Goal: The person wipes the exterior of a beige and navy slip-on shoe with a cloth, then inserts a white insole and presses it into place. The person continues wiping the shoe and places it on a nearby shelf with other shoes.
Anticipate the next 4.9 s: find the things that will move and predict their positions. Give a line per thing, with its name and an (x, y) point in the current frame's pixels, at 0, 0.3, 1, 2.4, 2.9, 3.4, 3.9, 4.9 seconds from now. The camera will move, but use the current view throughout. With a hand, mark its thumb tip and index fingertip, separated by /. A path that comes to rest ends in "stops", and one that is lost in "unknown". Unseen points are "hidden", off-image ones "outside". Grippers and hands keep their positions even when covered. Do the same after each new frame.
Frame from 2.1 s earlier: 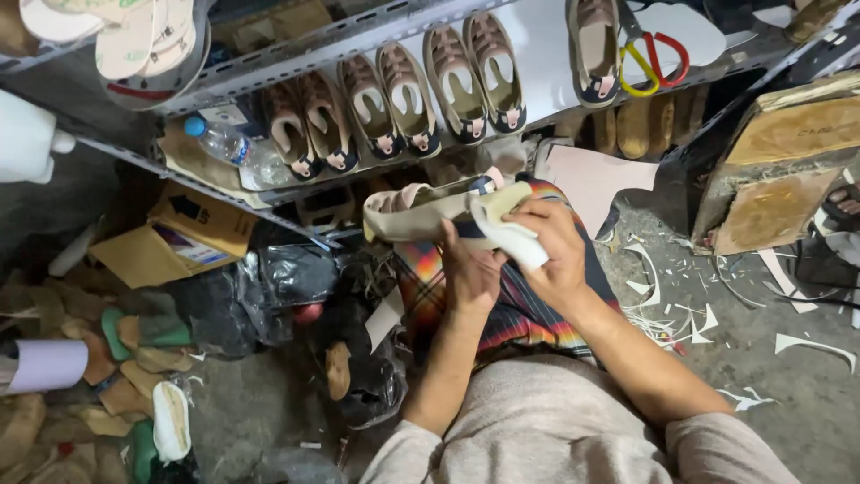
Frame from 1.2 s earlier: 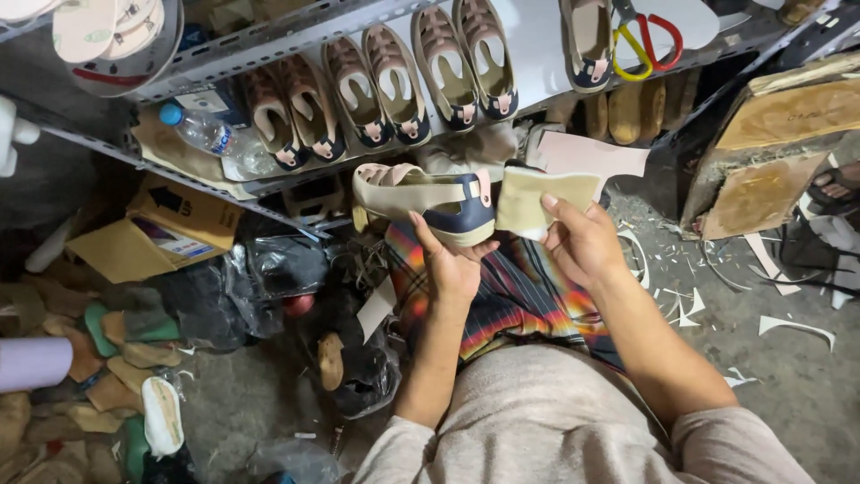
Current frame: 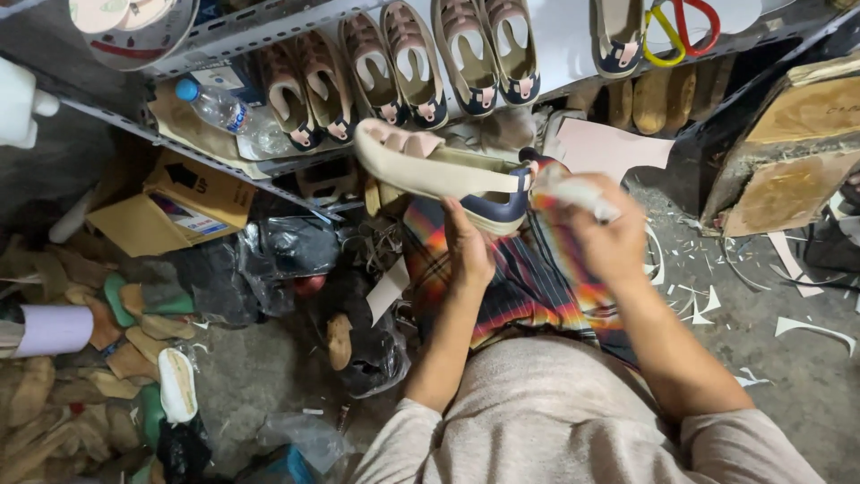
beige and navy slip-on shoe: (443, 173) (506, 208) (501, 262) stops
beige and white wiping cloth: (580, 198) (604, 178) (553, 166) (511, 148) (511, 148) (507, 152) (495, 148) (581, 145)
clear plastic bottle with blue cap: (220, 109) (220, 109) (220, 109) (380, 134) (378, 126) (370, 132) (382, 140) (205, 105)
left hand: (449, 183)/(452, 174) (467, 215)/(522, 235) (321, 151)/(318, 167) (414, 133)/(438, 112) (419, 132)/(444, 112) (415, 136)/(439, 116) (414, 157)/(382, 109) (247, 101)/(189, 120)
right hand: (567, 208)/(558, 183) (594, 178)/(596, 164) (551, 173)/(553, 166) (505, 148)/(505, 150) (507, 148)/(505, 149) (503, 150)/(500, 148) (505, 158)/(501, 151) (586, 155)/(588, 159)

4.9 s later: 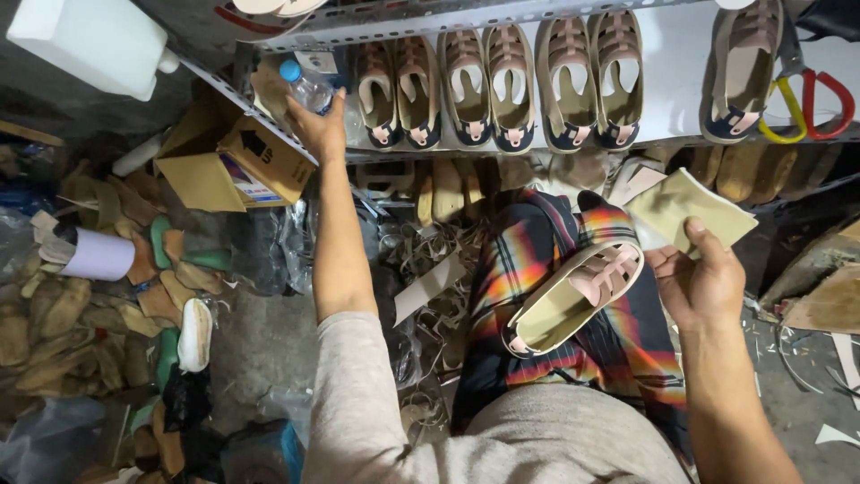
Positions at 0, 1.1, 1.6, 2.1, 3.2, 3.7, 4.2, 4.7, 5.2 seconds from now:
beige and navy slip-on shoe: (574, 296) (580, 310) (591, 228) (608, 217) (544, 200) (538, 206) (534, 216) (546, 218) (550, 213)
beige and white wiping cloth: (687, 212) (679, 204) (647, 242) (721, 208) (652, 244) (613, 233) (640, 220) (676, 194) (674, 221)
clear plastic bottle with blue cap: (310, 90) (324, 100) stops
left hand: (341, 89)/(282, 96) (540, 309)/(564, 318) (491, 256)/(585, 251) (536, 250)/(597, 238) (562, 220)/(564, 198) (580, 229)/(564, 207) (564, 225)/(547, 201) (561, 238)/(569, 210) (549, 231)/(553, 214)
right hand: (690, 225)/(692, 229) (678, 202)/(668, 195) (651, 255)/(651, 223) (715, 214)/(711, 210) (652, 271)/(656, 230) (609, 266)/(602, 229) (646, 238)/(641, 205) (665, 212)/(694, 180) (672, 237)/(673, 205)

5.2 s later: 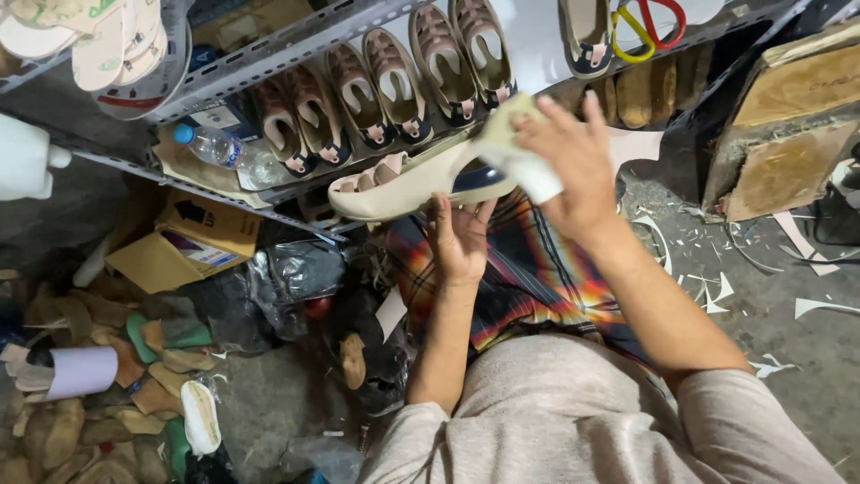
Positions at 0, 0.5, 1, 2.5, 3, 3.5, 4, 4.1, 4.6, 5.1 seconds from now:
beige and navy slip-on shoe: (423, 177) (423, 173) (420, 151) (438, 155) (436, 161) (442, 158) (444, 157) (455, 143) (447, 157) (451, 158)
beige and white wiping cloth: (516, 148) (483, 165) (480, 199) (477, 201) (494, 189) (477, 220) (486, 204) (455, 210) (500, 174) (504, 186)
left hand: (438, 195)/(439, 180) (419, 191)/(434, 168) (420, 178)/(448, 155) (400, 192)/(459, 166) (389, 207)/(460, 172) (411, 187)/(451, 181) (403, 190)/(449, 186) (407, 187)/(458, 184) (392, 197)/(461, 182) (395, 202)/(459, 186)
right hand: (518, 162)/(511, 135) (495, 211)/(476, 161) (510, 245)/(472, 195) (486, 231)/(472, 194) (499, 224)/(481, 178) (482, 258)/(464, 207) (484, 240)/(472, 198) (453, 249)/(447, 211) (510, 219)/(494, 168) (517, 229)/(502, 176)

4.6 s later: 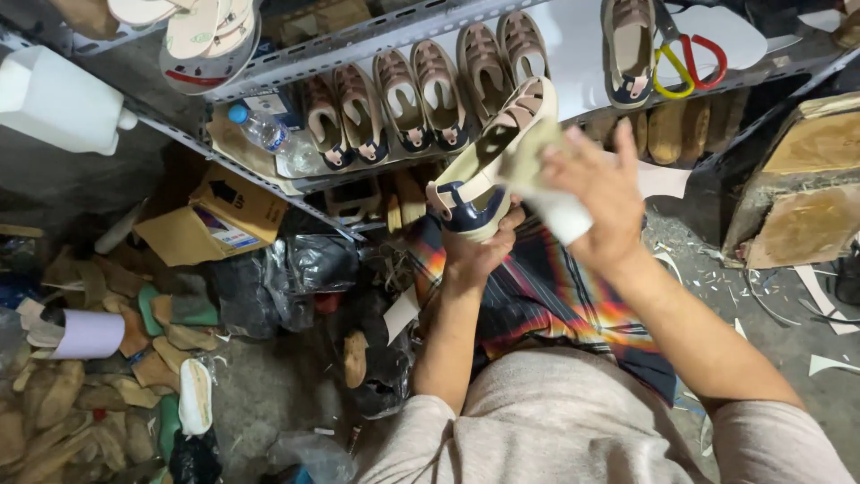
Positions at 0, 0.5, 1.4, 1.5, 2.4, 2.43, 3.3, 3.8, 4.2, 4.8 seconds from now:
beige and navy slip-on shoe: (492, 159) (496, 159) (489, 161) (489, 165) (495, 173) (496, 172) (499, 199) (532, 200) (547, 204) (548, 213)
beige and white wiping cloth: (544, 177) (547, 189) (562, 180) (554, 167) (576, 107) (581, 105) (571, 115) (595, 119) (604, 119) (583, 127)
left hand: (433, 190)/(501, 184) (437, 195)/(500, 187) (438, 208)/(507, 187) (437, 210)/(510, 186) (452, 212)/(503, 206) (457, 211)/(505, 206) (436, 235)/(497, 198) (499, 198)/(528, 201) (531, 231)/(527, 196) (521, 235)/(529, 198)
right hand: (550, 220)/(538, 172) (556, 230)/(545, 181) (581, 187)/(565, 173) (553, 175)/(552, 153) (573, 117)/(573, 92) (573, 119)/(576, 94) (586, 131)/(567, 98) (605, 137)/(593, 100) (616, 133)/(596, 101) (584, 141)/(575, 116)

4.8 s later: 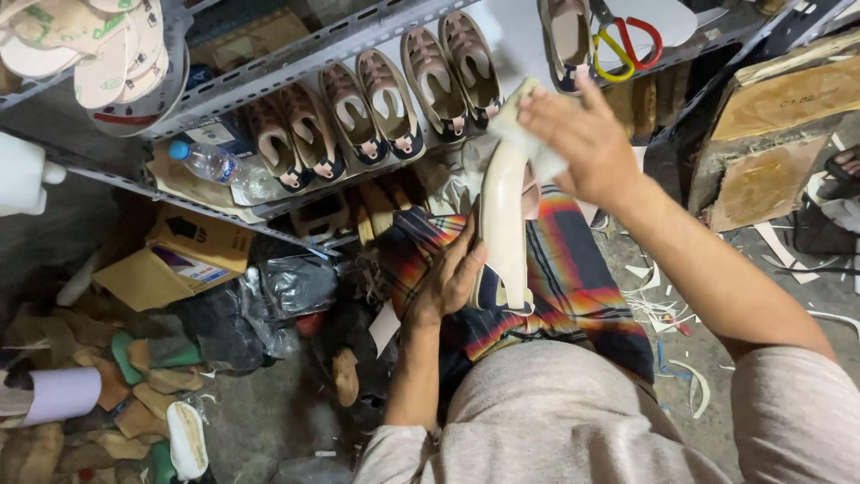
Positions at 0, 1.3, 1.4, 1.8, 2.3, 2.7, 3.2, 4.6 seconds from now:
beige and navy slip-on shoe: (505, 218) (495, 216) (500, 216) (496, 219) (503, 223) (492, 228) (488, 227) (420, 192)
beige and white wiping cloth: (527, 129) (504, 216) (508, 162) (520, 156) (530, 126) (492, 164) (480, 233) (563, 155)
left hand: (481, 245)/(486, 204) (469, 222)/(486, 198) (462, 237)/(475, 221) (459, 241)/(473, 220) (478, 242)/(483, 221) (467, 246)/(477, 223) (451, 239)/(471, 216) (436, 219)/(427, 195)
right hand: (531, 142)/(517, 120) (531, 239)/(491, 225) (534, 204)/(496, 170) (528, 196)/(497, 148) (560, 141)/(520, 109) (531, 211)/(486, 159) (494, 267)/(464, 240) (582, 159)/(564, 132)

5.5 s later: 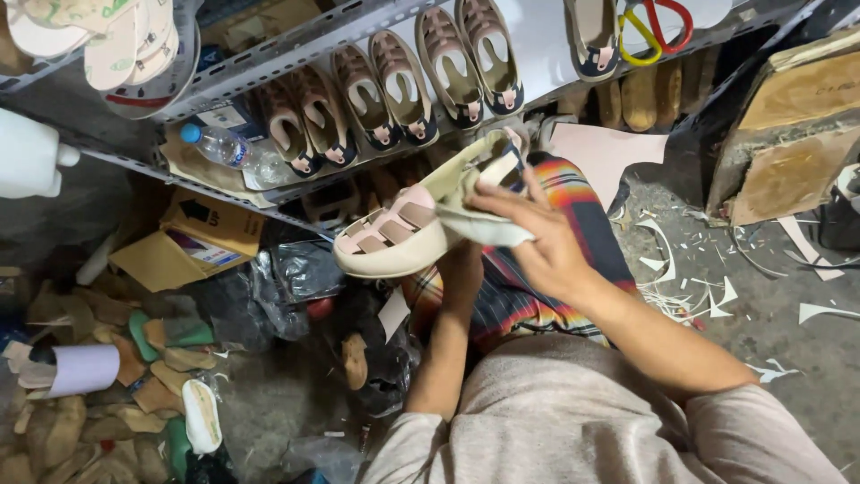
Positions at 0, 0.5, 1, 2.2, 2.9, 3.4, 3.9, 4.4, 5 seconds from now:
beige and navy slip-on shoe: (427, 212) (420, 212) (434, 219) (482, 229) (483, 222) (487, 220) stops
beige and white wiping cloth: (480, 212) (513, 178) (584, 172) (565, 198) outside outside stops
white insole: (699, 8) (699, 8) (699, 8) (699, 8) (699, 8) (699, 8) outside outside outside
left hand: (484, 218)/(477, 209) (481, 226)/(475, 214) (485, 236)/(460, 195) (410, 245)/(416, 224) (417, 236)/(430, 229) (419, 234)/(430, 227) (424, 227)/(434, 218) (424, 226)/(435, 220) (422, 228)/(418, 215)
right hand: (506, 223)/(473, 200) (531, 223)/(497, 179) (604, 184)/(587, 155) (553, 207)/(554, 202) outside outside outside outside outside/(754, 20)

